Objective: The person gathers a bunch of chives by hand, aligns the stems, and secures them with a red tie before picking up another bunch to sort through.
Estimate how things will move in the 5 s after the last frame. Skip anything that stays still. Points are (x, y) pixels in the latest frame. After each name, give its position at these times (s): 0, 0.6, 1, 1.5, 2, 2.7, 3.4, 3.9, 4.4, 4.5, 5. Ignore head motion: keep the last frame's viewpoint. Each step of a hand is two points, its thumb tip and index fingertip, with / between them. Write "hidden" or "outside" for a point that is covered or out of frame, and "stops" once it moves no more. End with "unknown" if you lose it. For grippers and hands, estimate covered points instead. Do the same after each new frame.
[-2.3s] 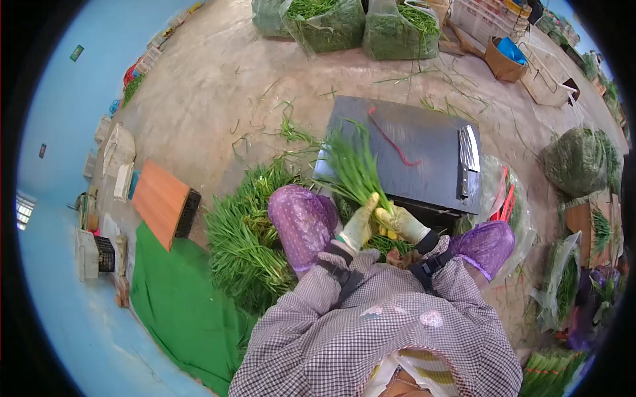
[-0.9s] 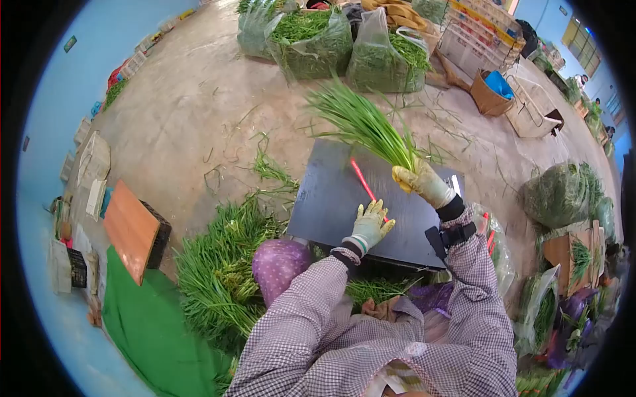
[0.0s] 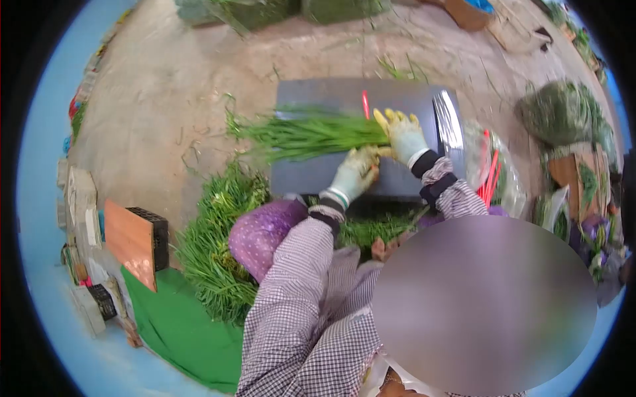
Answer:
brown cloth rag: (386, 248) (386, 241) (427, 220) (523, 241) hidden hidden hidden hidden hidden hidden hidden
bunch of green chives: hidden hidden hidden hidden hidden (187, 325) (416, 231) (404, 240) (375, 246) (368, 247) (307, 246)
left hand: (374, 170)/(376, 160) (377, 172)/(378, 156) (377, 170)/(378, 160) (382, 171)/(375, 162) (224, 312)/(224, 309) (225, 336)/(220, 323) (377, 272)/(373, 247) (348, 245)/(336, 213) (396, 259)/(399, 244) (397, 264)/(399, 250) (232, 207)/(243, 200)
right hand: (378, 143)/(378, 109) (383, 252)/(388, 249) (444, 233)/(445, 226) (550, 241)/(556, 230) (233, 306)/(230, 286) (225, 331)/(221, 326) (485, 275)/(410, 170) (400, 232)/(391, 226) (366, 300)/(354, 247) (392, 284)/(361, 225) (403, 279)/(362, 261)

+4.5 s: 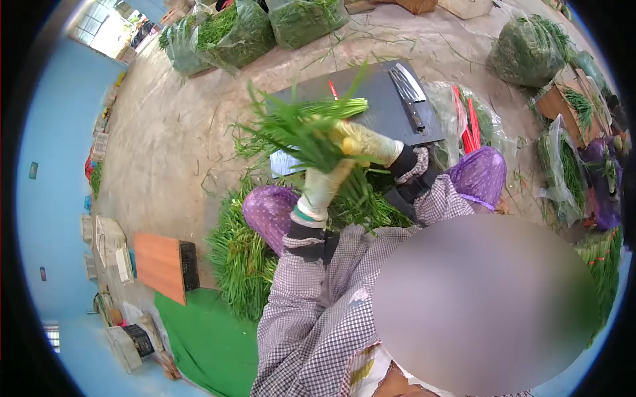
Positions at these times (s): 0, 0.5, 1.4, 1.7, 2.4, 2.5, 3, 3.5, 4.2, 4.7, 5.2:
bunch of green chives: (316, 141) (291, 181) (298, 182) (296, 179) (274, 164) (274, 164) (257, 178) (237, 182) (263, 179) (234, 168) (238, 161)
left hand: (351, 159)/(350, 148) (234, 170)/(242, 163) (250, 163)/(258, 158) (235, 168)/(244, 162) (211, 163)/(222, 160) (211, 163)/(223, 160) (195, 180)/(205, 187) (166, 186)/(179, 188) (201, 167)/(212, 173) (185, 193)/(187, 193) (181, 192)/(188, 186)
right hand: (334, 154)/(308, 129) (373, 184)/(341, 188) (365, 208)/(362, 208) (391, 202)/(382, 206) (329, 183)/(324, 164) (339, 172)/(330, 165) (399, 181)/(399, 185) (383, 185)/(381, 188) (332, 186)/(317, 176) (408, 157)/(401, 166) (349, 182)/(353, 167)

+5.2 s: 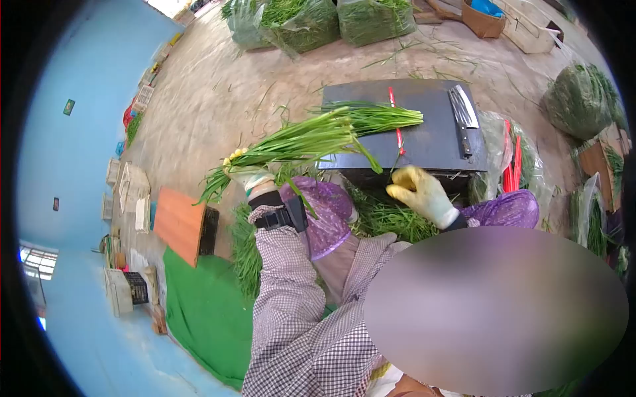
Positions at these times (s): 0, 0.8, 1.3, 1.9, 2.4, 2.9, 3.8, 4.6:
bunch of green chives: (286, 145) (302, 149) (291, 144) (306, 140) (298, 138) (314, 135) (312, 141) (318, 132)
left hand: (222, 161)/(232, 157) (241, 157)/(251, 151) (260, 155)/(259, 160) (271, 149)/(271, 149) (265, 153)/(263, 152) (274, 147)/(272, 146) (253, 146)/(263, 139) (258, 134)/(267, 127)
right hand: (392, 192)/(399, 178) (359, 164)/(348, 172) (389, 226)/(384, 204) (357, 135)/(350, 128) (418, 128)/(404, 132) (362, 156)/(362, 148) (363, 156)/(365, 153) (346, 150)/(349, 146)

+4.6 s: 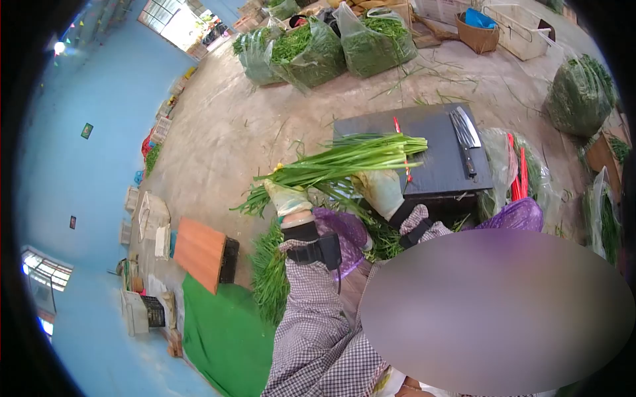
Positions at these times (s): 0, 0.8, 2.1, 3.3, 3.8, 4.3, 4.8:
bunch of green chives: (330, 166) (318, 161) (321, 160) (332, 153) (332, 154) (322, 155) (322, 163)
left hand: (275, 169)/(283, 163) (261, 170)/(268, 164) (254, 171)/(265, 163) (274, 161)/(277, 154) (278, 164)/(277, 158) (259, 167)/(268, 160) (274, 171)/(276, 166)
right hand: (354, 180)/(357, 177) (386, 204)/(384, 182) (413, 243)/(418, 238) (390, 161)/(384, 159) (396, 157)/(392, 157) (377, 199)/(380, 181) (391, 227)/(391, 220)

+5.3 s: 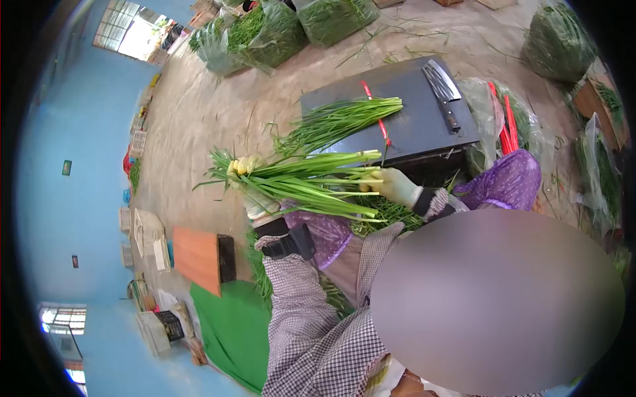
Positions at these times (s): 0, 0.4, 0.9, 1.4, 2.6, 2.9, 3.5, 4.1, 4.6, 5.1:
bunch of green chives: (296, 183) (299, 187) (292, 193) (296, 200) (288, 215) (290, 212) (287, 216) (286, 222) (287, 216) (281, 219)
left hand: (230, 166)/(238, 176) (233, 161)/(242, 173) (224, 180)/(235, 192) (223, 184)/(235, 195) (219, 199)/(233, 210) (224, 196)/(239, 209) (223, 204)/(239, 219) (217, 205)/(234, 219) (221, 199)/(236, 211) (211, 210)/(226, 220)
right hand: (372, 191)/(363, 184) (363, 181)/(355, 175) (367, 182)/(355, 182) (364, 191)/(357, 186) (418, 201)/(422, 193) (365, 202)/(361, 204) (385, 200)/(383, 195) (353, 195)/(348, 196) (358, 212)/(359, 209) (402, 212)/(402, 205)

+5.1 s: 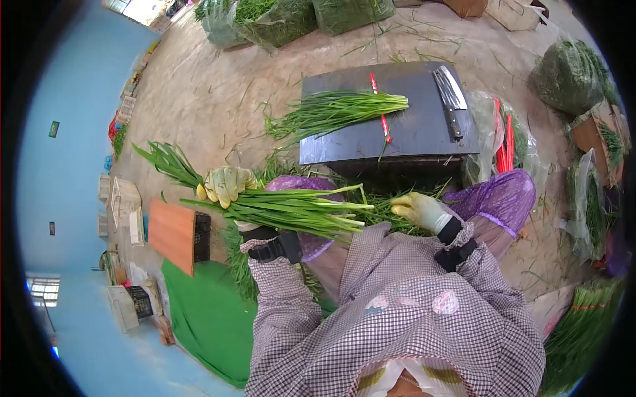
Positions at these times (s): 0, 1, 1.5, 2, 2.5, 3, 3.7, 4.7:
bunch of green chives: (273, 206) (283, 189) (288, 188) (298, 185) (287, 182) (294, 184) (291, 174) (281, 179)
left hand: (198, 188)/(213, 201) (224, 164)/(235, 177) (227, 162)/(239, 174) (239, 157)/(249, 169) (227, 160)/(238, 170) (237, 161)/(246, 170) (231, 158)/(242, 166) (222, 164)/(234, 173)
right hand: (395, 213)/(395, 205) (407, 176)/(401, 175) (365, 180)/(366, 174) (378, 177)/(378, 170) (368, 192)/(366, 178) (367, 182)/(371, 180) (369, 185)/(361, 174) (389, 182)/(393, 158)

